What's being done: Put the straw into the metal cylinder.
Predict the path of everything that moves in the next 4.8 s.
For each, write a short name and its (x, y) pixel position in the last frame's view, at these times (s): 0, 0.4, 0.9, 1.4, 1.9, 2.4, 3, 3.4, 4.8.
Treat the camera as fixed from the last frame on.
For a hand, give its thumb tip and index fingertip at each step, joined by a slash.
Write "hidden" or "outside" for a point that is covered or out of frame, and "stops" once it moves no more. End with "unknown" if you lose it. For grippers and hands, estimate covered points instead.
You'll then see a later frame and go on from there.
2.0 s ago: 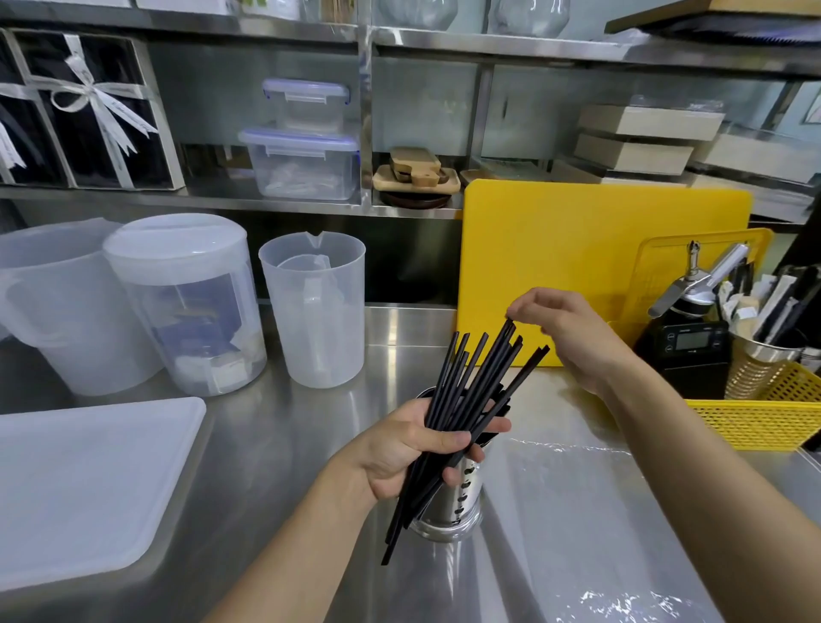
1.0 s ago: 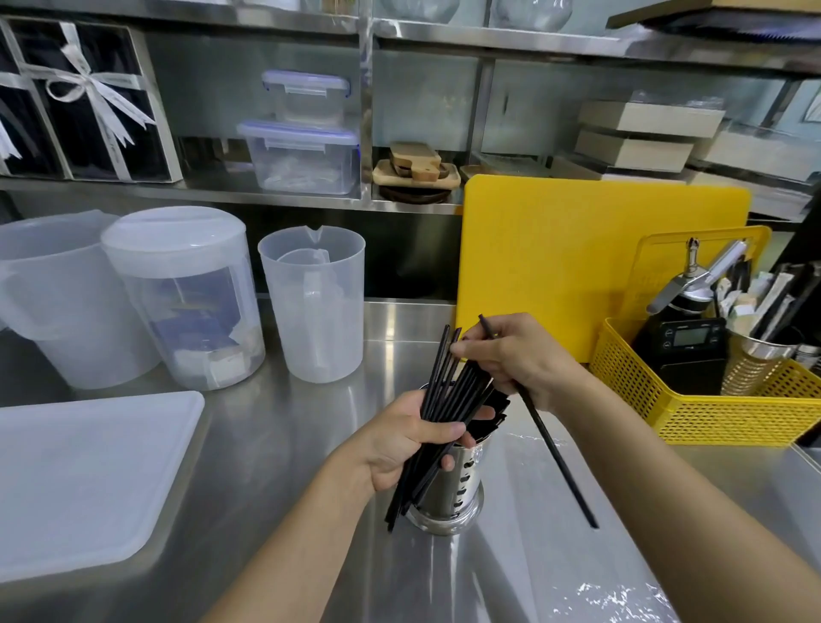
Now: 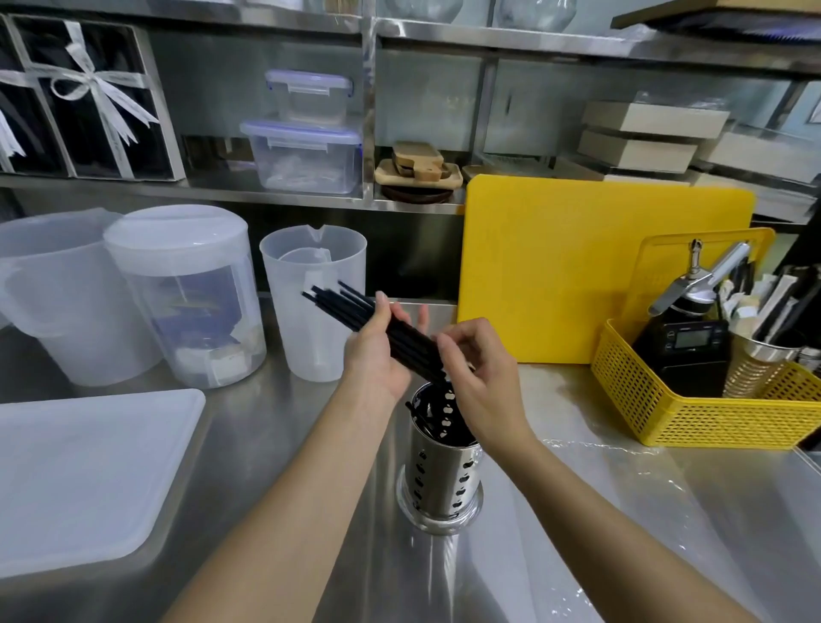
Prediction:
bunch of black straws: (385, 334) (392, 286) (474, 297) (452, 365) (452, 409) (463, 411) (477, 409) (507, 367) (422, 319)
left hand: (390, 293)/(398, 299) (429, 278)/(426, 304) (498, 356)/(481, 353) (429, 346)/(428, 342) (421, 344)/(425, 337) (488, 388)/(481, 363) (498, 420)/(486, 375) (534, 387)/(508, 346) (437, 289)/(436, 294)
right hand: (441, 334)/(442, 345) (464, 310)/(447, 323) (434, 268)/(458, 252) (424, 334)/(444, 336) (463, 303)/(469, 302) (474, 395)/(482, 384) (491, 381)/(497, 387) (500, 340)/(506, 344) (485, 343)/(465, 350)

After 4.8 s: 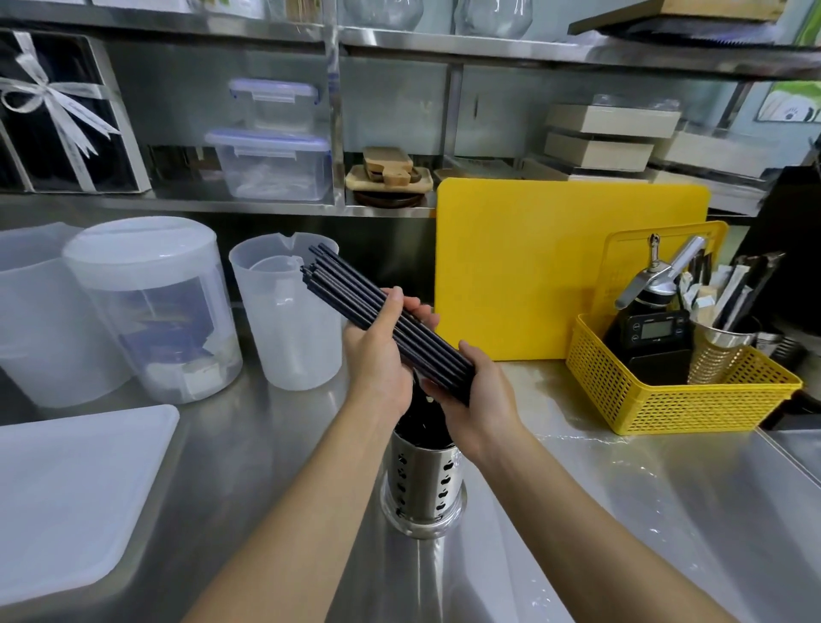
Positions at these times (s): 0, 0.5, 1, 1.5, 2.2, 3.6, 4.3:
bunch of black straws: (391, 322) (435, 415) (439, 421) (426, 429) (392, 374) (420, 429) (428, 443)
left hand: (404, 293)/(403, 298) (470, 390)/(482, 383) (469, 406)/(480, 388) (462, 406)/(469, 394) (398, 325)/(408, 328) (445, 391)/(470, 385) (449, 400)/(477, 393)
right hand: (455, 343)/(436, 351) (435, 321)/(425, 327) (440, 334)/(441, 332) (467, 314)/(446, 343) (421, 373)/(413, 360) (421, 363)/(429, 356) (419, 369)/(422, 371)

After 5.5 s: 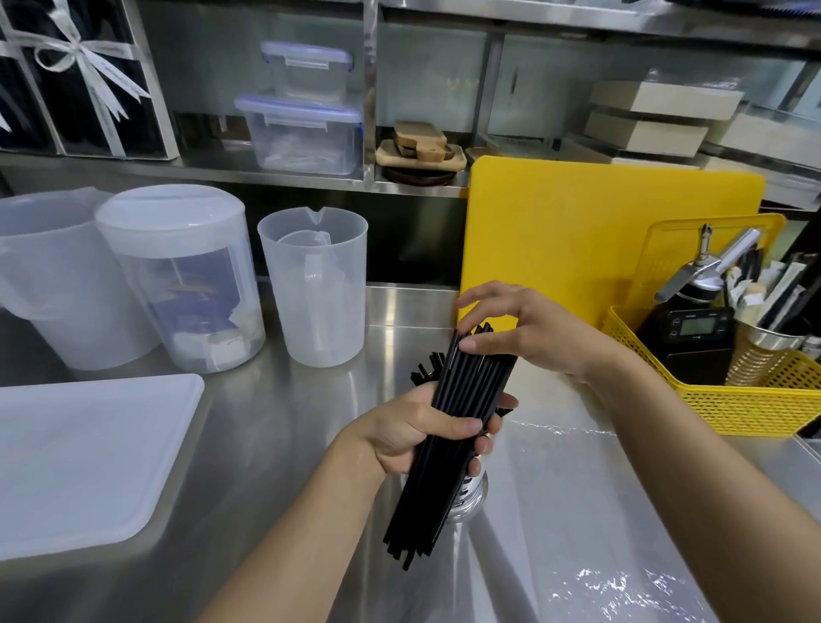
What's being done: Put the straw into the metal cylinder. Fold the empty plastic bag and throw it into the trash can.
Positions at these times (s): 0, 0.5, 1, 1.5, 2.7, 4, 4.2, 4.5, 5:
bunch of black straws: (449, 439) (415, 406) (393, 339) (419, 292) (452, 393) (479, 403) stops
clear plastic bag: (588, 514) (588, 514) (588, 514) (588, 514) (588, 514) (661, 585) (663, 606) (692, 597) (692, 608)
left hand: (484, 428)/(514, 404) (447, 372)/(458, 353) (398, 298)/(405, 291) (455, 269)/(443, 280) (428, 310)/(432, 304) (566, 543)/(547, 517) (557, 542)/(509, 494) (566, 510)/(556, 520) (569, 541)/(570, 552)
right hand: (454, 346)/(453, 341) (566, 228)/(568, 235) (455, 344)/(465, 347) (474, 328)/(449, 325) (422, 380)/(417, 344) (704, 551)/(728, 553) (709, 569)/(725, 574) (728, 562)/(737, 572) (743, 580)/(723, 573)

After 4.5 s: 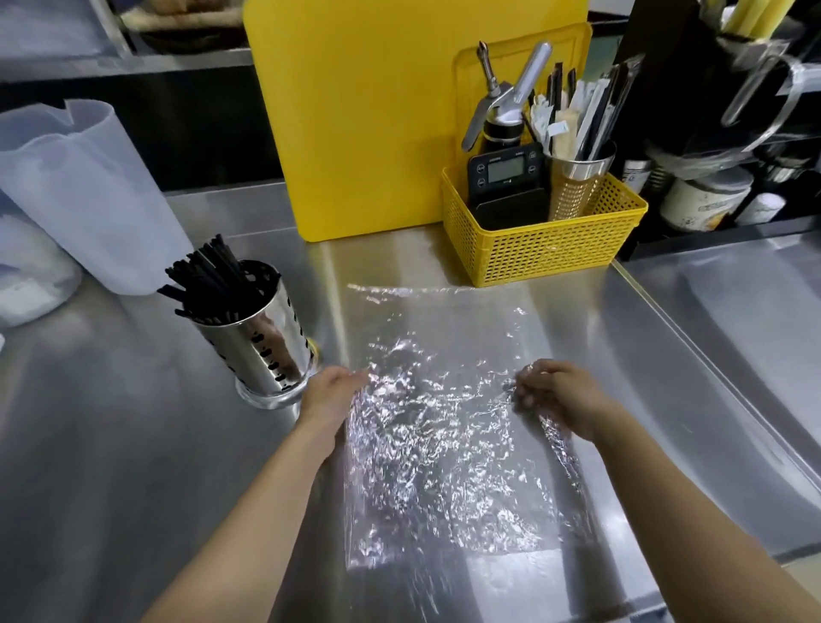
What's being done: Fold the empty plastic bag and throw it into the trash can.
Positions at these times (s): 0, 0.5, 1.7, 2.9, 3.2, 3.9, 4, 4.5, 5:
clear plastic bag: (452, 414) (454, 422) (457, 445) (459, 398) (451, 400) (461, 457) (460, 454) (455, 451) (605, 522)
left hand: (372, 371)/(363, 381) (375, 396)/(375, 405) (375, 397)/(373, 376) (430, 392)/(409, 384) (409, 375)/(408, 378) (387, 417)/(409, 418) (387, 405)/(410, 405) (414, 444)/(404, 418) (553, 504)/(552, 500)
right hand: (517, 380)/(518, 386) (524, 391)/(515, 389) (529, 377)/(524, 372) (489, 387)/(495, 376) (500, 387)/(506, 387) (524, 414)/(516, 413) (528, 401)/(514, 408) (517, 440)/(531, 446) (679, 538)/(708, 522)

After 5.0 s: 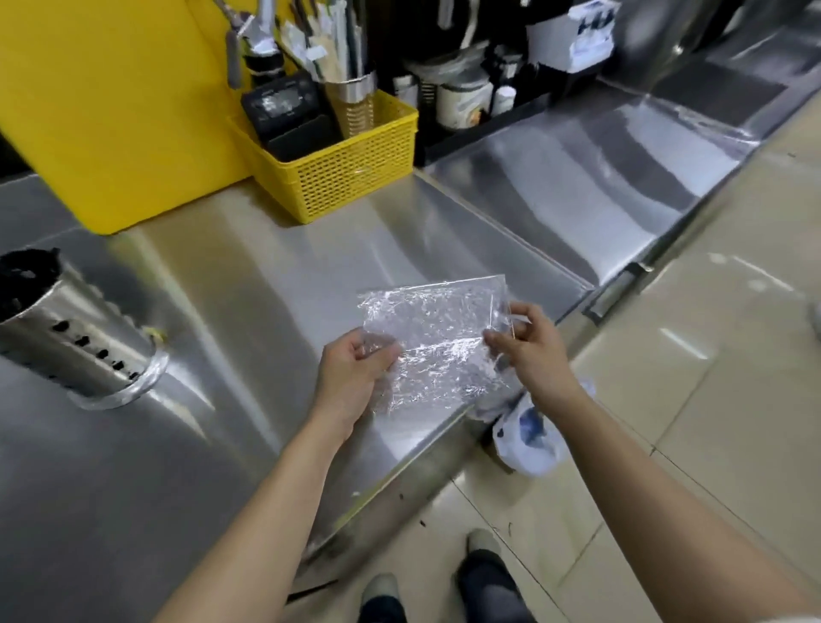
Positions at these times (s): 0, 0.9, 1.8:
clear plastic bag: (436, 344) (614, 405) (527, 424)
left hand: (398, 349)/(394, 345) (577, 407)/(588, 400) (526, 441)/(519, 440)
right hand: (484, 333)/(496, 313) (654, 402)/(658, 390) (533, 431)/(531, 428)

